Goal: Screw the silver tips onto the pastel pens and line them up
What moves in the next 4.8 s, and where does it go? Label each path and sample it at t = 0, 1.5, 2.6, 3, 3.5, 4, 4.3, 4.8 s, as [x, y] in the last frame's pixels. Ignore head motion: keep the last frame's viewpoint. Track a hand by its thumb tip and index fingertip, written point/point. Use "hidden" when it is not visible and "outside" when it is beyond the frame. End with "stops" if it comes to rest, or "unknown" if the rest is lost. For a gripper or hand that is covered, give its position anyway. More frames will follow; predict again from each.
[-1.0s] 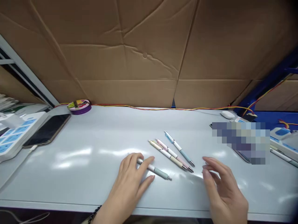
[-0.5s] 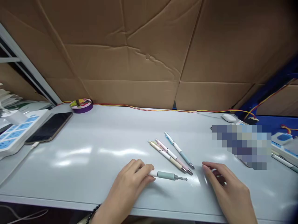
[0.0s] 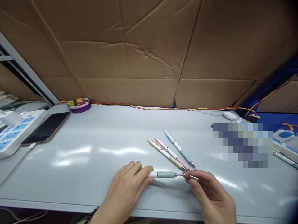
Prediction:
green and white pen: [156, 174] [158, 180] [159, 182] [159, 180] [159, 180] [164, 188] [160, 183] [161, 184]
silver pen tip: [187, 176] [181, 182] [183, 184] [183, 180] [180, 170] [181, 172] [182, 173] hidden
left hand: [150, 176]/[151, 177] [154, 180]/[152, 181] [155, 184]/[155, 185] [155, 182]/[156, 181] [156, 185]/[160, 176] [160, 193]/[161, 188] [156, 190]/[159, 177] outside/[160, 212]
right hand: [189, 178]/[187, 176] [180, 184]/[179, 186] [183, 180]/[183, 194] [182, 181]/[179, 179] [187, 180]/[179, 167] [182, 180]/[185, 204] [186, 184]/[184, 167] [172, 187]/[169, 162]

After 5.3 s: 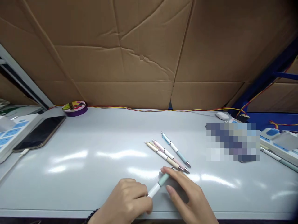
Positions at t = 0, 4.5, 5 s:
green and white pen: [156, 188] [170, 146] [170, 146]
left hand: outside/[146, 218] [161, 164]/[167, 156] [161, 157]/[164, 153]

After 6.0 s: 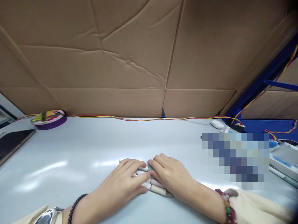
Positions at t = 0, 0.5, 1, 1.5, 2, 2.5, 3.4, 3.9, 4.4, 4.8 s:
green and white pen: [145, 169] [140, 173] [134, 172] stops
cream and white pen: [147, 185] [143, 185] [142, 193] [141, 193] [141, 188] [141, 187] [139, 184] [141, 187] [137, 194] [137, 194]
pink and white pen: [149, 180] [139, 174] [137, 175] [137, 175] [137, 175] [137, 175] [137, 175] [143, 173] [142, 176] [143, 178]
blue and white pen: [143, 167] [134, 167] stops
silver pen tip: [169, 194] [165, 191] [161, 187] [159, 186] [158, 182] [165, 174] [169, 157] hidden hidden hidden
silver pen tip: hidden [160, 176] hidden hidden hidden [161, 178] [161, 178] [160, 178] [166, 171] [164, 173]
left hand: [143, 185]/[149, 180] [145, 187]/[145, 183] [150, 195]/[144, 192] [146, 193]/[144, 193] [143, 185]/[148, 188] [143, 190]/[159, 184] [145, 185]/[150, 180] [144, 185]/[146, 185] [146, 174]/[149, 170] [139, 177]/[148, 170]
right hand: [148, 174]/[153, 172] [161, 186]/[164, 190] [163, 189]/[160, 189] [159, 188]/[154, 183] [165, 180]/[161, 184] [168, 173]/[167, 176] [173, 158]/[169, 158] [164, 177]/[163, 179] [168, 166]/[167, 174] [169, 172]/[164, 173]

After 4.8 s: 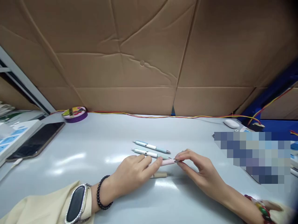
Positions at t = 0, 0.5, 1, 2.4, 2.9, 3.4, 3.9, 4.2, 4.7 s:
green and white pen: [152, 154] [152, 154] [152, 154] [152, 154] [152, 154] [152, 154] [152, 153] [153, 165] [153, 167]
pink and white pen: [158, 162] [159, 163] [161, 163] hidden [144, 158] [148, 159] [127, 156] stops
silver pen tip: [170, 160] [170, 160] [170, 160] [170, 160] [170, 160] [170, 160] [171, 157] [171, 171] [169, 171]
silver pen tip: [176, 161] [178, 164] [177, 164] [184, 148] [186, 150] [186, 153] stops
left hand: [153, 163]/[160, 159] [154, 163]/[159, 160] [159, 170]/[164, 160] [156, 167]/[165, 161] [145, 159]/[154, 158] [155, 160]/[156, 158] [157, 163]/[154, 167] [158, 162]/[157, 160] [157, 166]/[160, 163]
right hand: [180, 162]/[176, 162] [177, 167]/[175, 164] [179, 165]/[178, 172] [187, 152]/[185, 152] [188, 151]/[182, 144] [187, 154]/[182, 150] [172, 157]/[171, 159] [174, 168]/[172, 171] [172, 167]/[165, 168]

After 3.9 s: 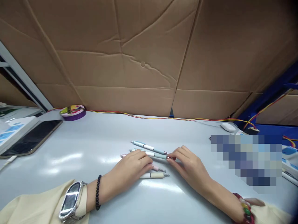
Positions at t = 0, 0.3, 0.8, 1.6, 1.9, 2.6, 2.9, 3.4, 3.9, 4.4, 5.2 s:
green and white pen: [149, 154] [150, 164] [151, 166] [153, 169] [155, 169] [148, 165] [138, 156] [144, 155] [146, 156] [145, 160] [145, 161]
silver pen tip: [169, 158] [168, 171] [166, 171] [166, 170] [167, 170] [175, 164] [185, 146] [187, 155] stops
left hand: [154, 164]/[151, 168] [155, 163]/[154, 161] [154, 167]/[157, 164] [152, 168]/[159, 166] [156, 172]/[156, 170] [149, 169]/[161, 166] [139, 157]/[146, 152] [147, 155]/[150, 158] [144, 156]/[151, 158] [147, 158]/[152, 159] [147, 160]/[152, 164]
right hand: [169, 158]/[168, 161] [171, 169]/[169, 172] [169, 168]/[162, 169] [171, 169]/[167, 173] [174, 171]/[170, 177] [178, 163]/[175, 167] [188, 146]/[185, 147] [190, 156]/[182, 148] [191, 158]/[181, 149] [191, 157]/[182, 148] [191, 153]/[182, 149]

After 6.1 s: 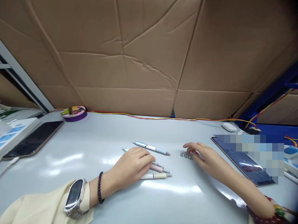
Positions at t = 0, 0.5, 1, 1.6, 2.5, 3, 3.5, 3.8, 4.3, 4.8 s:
blue and white pen: [151, 148] [151, 148] [151, 148] [151, 148] [152, 161] [152, 163] [152, 162] [154, 163] [150, 168] [152, 164]
silver pen tip: [168, 154] [168, 154] [168, 154] [168, 154] [172, 162] [171, 164] [172, 162] [172, 163] [170, 170] [173, 167]
left hand: [150, 161]/[154, 165] [150, 162]/[154, 166] [149, 161]/[153, 165] [149, 161]/[154, 166] [155, 161]/[155, 160] [155, 163]/[156, 161] [155, 165]/[157, 159] [152, 162]/[156, 161] stops
right hand: [194, 153]/[183, 149] [195, 156]/[182, 151] [195, 156]/[182, 151] [193, 152]/[182, 148] [177, 162]/[171, 165] [173, 164]/[169, 164] [175, 162]/[168, 160] [172, 166]/[168, 160] [172, 167]/[166, 164] [174, 166]/[170, 166]

